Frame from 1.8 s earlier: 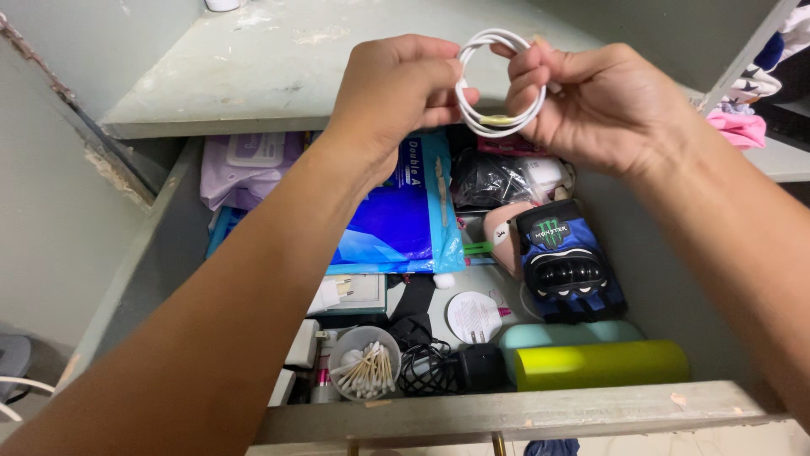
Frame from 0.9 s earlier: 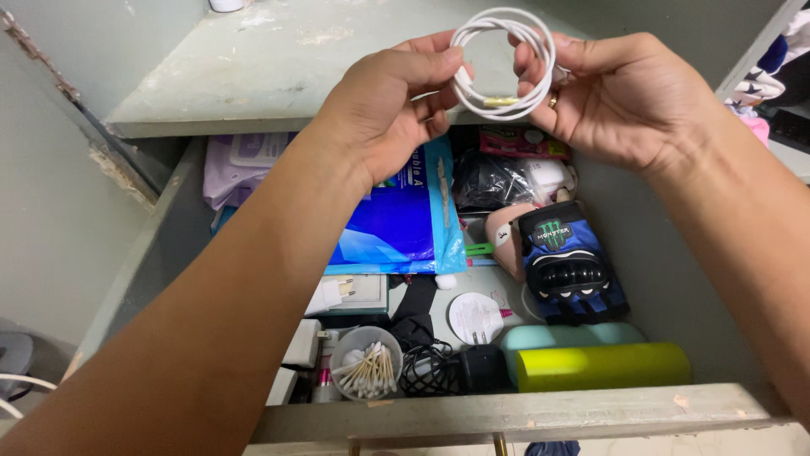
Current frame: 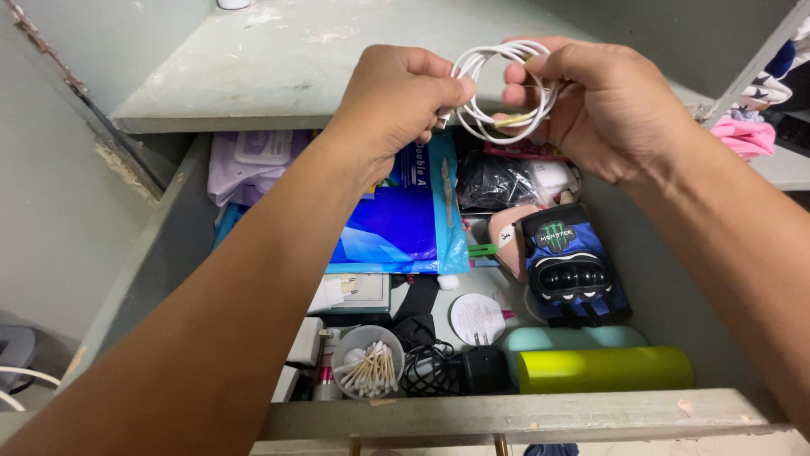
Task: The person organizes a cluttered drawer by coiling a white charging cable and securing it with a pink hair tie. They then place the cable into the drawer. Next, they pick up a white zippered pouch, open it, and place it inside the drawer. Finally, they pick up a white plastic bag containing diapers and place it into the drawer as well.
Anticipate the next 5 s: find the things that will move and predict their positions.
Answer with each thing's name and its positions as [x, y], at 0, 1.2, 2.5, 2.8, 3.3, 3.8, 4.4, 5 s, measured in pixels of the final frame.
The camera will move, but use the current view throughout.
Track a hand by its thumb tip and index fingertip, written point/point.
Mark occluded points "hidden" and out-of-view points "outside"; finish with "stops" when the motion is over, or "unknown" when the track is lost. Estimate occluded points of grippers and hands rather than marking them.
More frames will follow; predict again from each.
white charging cable: [504, 91] [486, 113] [590, 64] [556, 99] [525, 122] [535, 100] [557, 103] [561, 125]
pink hair tie: hidden hidden hidden [494, 127] [493, 104] [495, 99] [484, 64] [508, 103]
left hand: [472, 85]/[463, 88] [463, 73]/[474, 93] [454, 233]/[448, 223] [493, 115]/[482, 121] [493, 91]/[491, 101] [485, 89]/[471, 101] [487, 72]/[503, 35] [518, 100]/[527, 85]
right hand: [539, 59]/[522, 55] [517, 59]/[512, 95] [603, 18]/[583, 39] [544, 69]/[528, 79] [507, 79]/[496, 120] [513, 95]/[512, 115] [534, 84]/[536, 107] [545, 117]/[512, 127]

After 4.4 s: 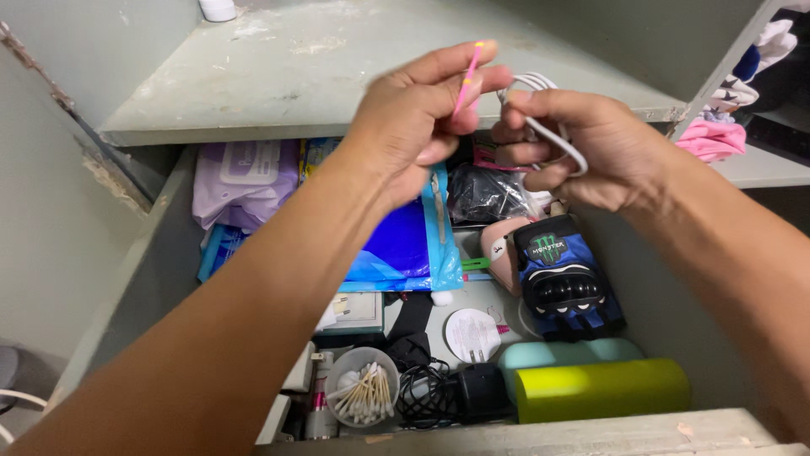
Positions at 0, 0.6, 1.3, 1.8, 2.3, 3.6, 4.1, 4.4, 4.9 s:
white charging cable: [542, 122] [545, 144] [501, 120] [498, 114] [500, 110] [503, 139] [492, 139] [495, 149] [494, 123]
pink hair tie: [468, 80] [492, 120] [465, 98] [459, 89] [460, 84] [483, 110] [489, 127] [509, 161] [500, 138]
left hand: [470, 89]/[487, 51] [502, 117]/[511, 103] [471, 104]/[474, 88] [464, 80]/[460, 86] [464, 76]/[464, 76] [471, 106]/[483, 99] [488, 144]/[493, 114] [505, 182]/[510, 147] [491, 169]/[493, 62]
right hand: [518, 101]/[521, 125] [528, 136]/[495, 145] [521, 69]/[534, 136] [541, 44]/[535, 130] [527, 79]/[538, 123] [463, 172]/[458, 174] [464, 184]/[488, 195] [475, 215]/[475, 197] [482, 186]/[495, 177]

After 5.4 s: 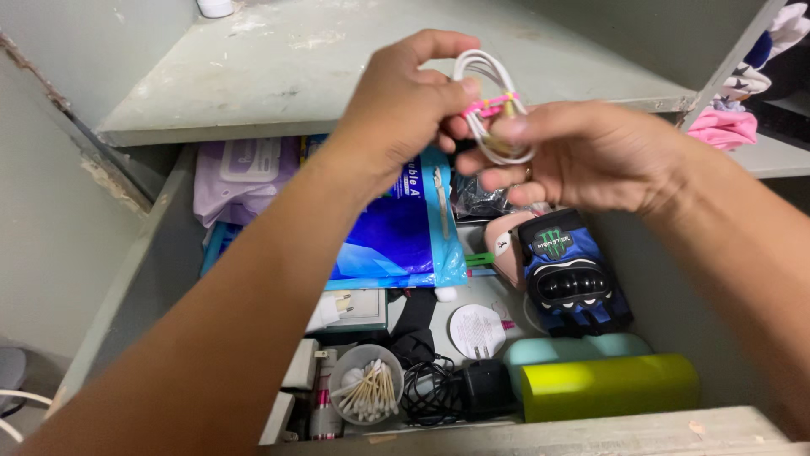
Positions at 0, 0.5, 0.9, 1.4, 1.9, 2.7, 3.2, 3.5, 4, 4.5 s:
white charging cable: [492, 108] [448, 129] [315, 340] hidden hidden [234, 313] hidden hidden hidden [262, 310]
pink hair tie: [490, 105] [452, 129] [312, 347] hidden hidden [227, 310] hidden hidden hidden hidden
left hand: [474, 88]/[477, 51] [417, 88]/[411, 64] [267, 187]/[257, 154] [231, 248]/[209, 215] [184, 244]/[183, 216] [48, 240]/[45, 207] [150, 326]/[158, 302] [132, 320]/[140, 301] [218, 294]/[204, 288] [211, 311]/[217, 279]
right hand: [503, 131]/[470, 135] [497, 136]/[465, 153] [357, 327]/[346, 331] [236, 286]/[235, 296] [234, 220]/[225, 225] [227, 295]/[230, 273] [193, 263]/[197, 269] [177, 284]/[162, 265] [245, 300]/[244, 312] [339, 398]/[330, 371]

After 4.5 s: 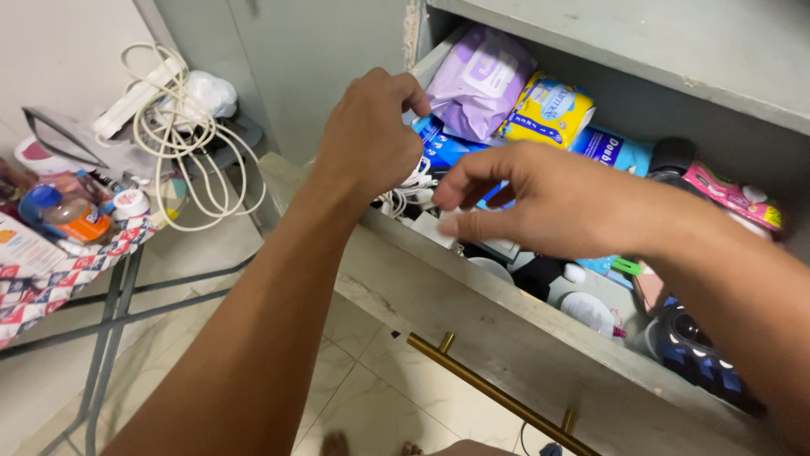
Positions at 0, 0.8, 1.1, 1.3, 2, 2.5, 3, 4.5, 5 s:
left hand: [398, 134]/[418, 115] [386, 126]/[409, 114] [387, 128]/[409, 117] [392, 136]/[412, 126] [389, 146]/[410, 131] [387, 145]/[411, 130] [389, 143]/[414, 127] [396, 154]/[419, 142] [400, 147]/[415, 126]
right hand: [455, 233]/[453, 221] [359, 254]/[373, 206] [347, 270]/[355, 211] [381, 284]/[391, 230] [365, 272]/[393, 244] [362, 270]/[387, 239] [364, 271]/[386, 244] [361, 297]/[389, 264] [362, 270]/[375, 221]

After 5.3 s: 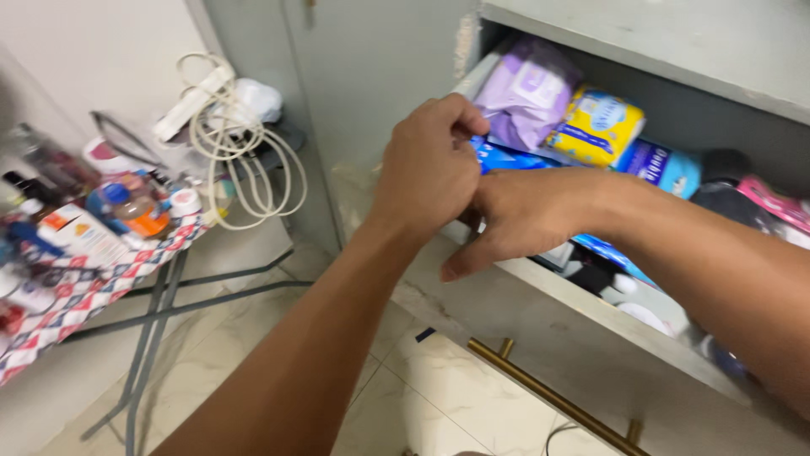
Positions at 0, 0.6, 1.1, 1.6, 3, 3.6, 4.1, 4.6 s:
left hand: [459, 150]/[477, 132] [463, 154]/[481, 139] [468, 160]/[485, 145] [472, 164]/[488, 153] [476, 168]/[497, 155] [478, 180]/[498, 161] [477, 179]/[496, 161] [488, 150]/[514, 130]
right hand: [445, 282]/[452, 234] [449, 288]/[468, 257] [451, 286]/[461, 249] [454, 286]/[478, 260] [447, 284]/[462, 216] [443, 282]/[450, 224] [441, 285]/[451, 230] [531, 333]/[498, 233]

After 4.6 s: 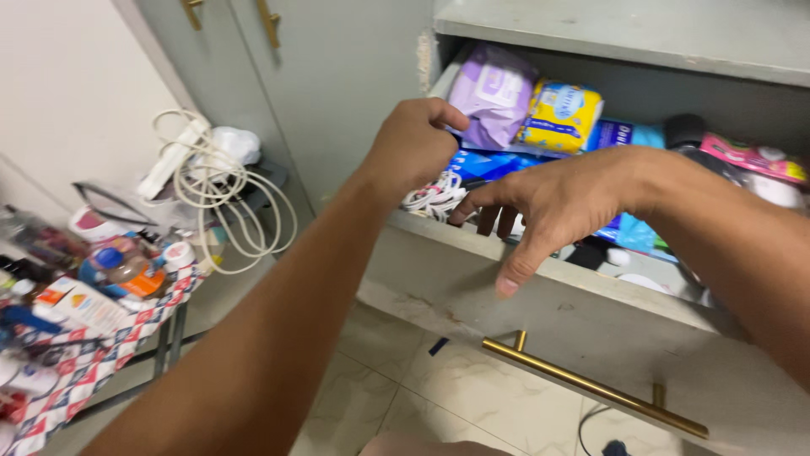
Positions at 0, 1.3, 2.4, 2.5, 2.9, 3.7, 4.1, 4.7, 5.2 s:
grey drawer with brass handle: [601, 228] [601, 228] [610, 231] [617, 226] [614, 218] [599, 224] [618, 258] stops
left hand: [443, 145]/[463, 123] [544, 80]/[560, 67] [595, 268]/[648, 130] [602, 266]/[650, 123] [621, 249]/[644, 112] [538, 155]/[539, 125] [389, 153]/[405, 132] [258, 162]/[278, 142] [184, 227]/[192, 216]
right hand: [507, 293]/[467, 216] [560, 283]/[512, 212] [718, 303]/[731, 110] [719, 299]/[719, 107] [742, 285]/[713, 116] [620, 261]/[599, 219] [443, 262]/[439, 209] [322, 243]/[339, 192] [213, 214]/[234, 197]

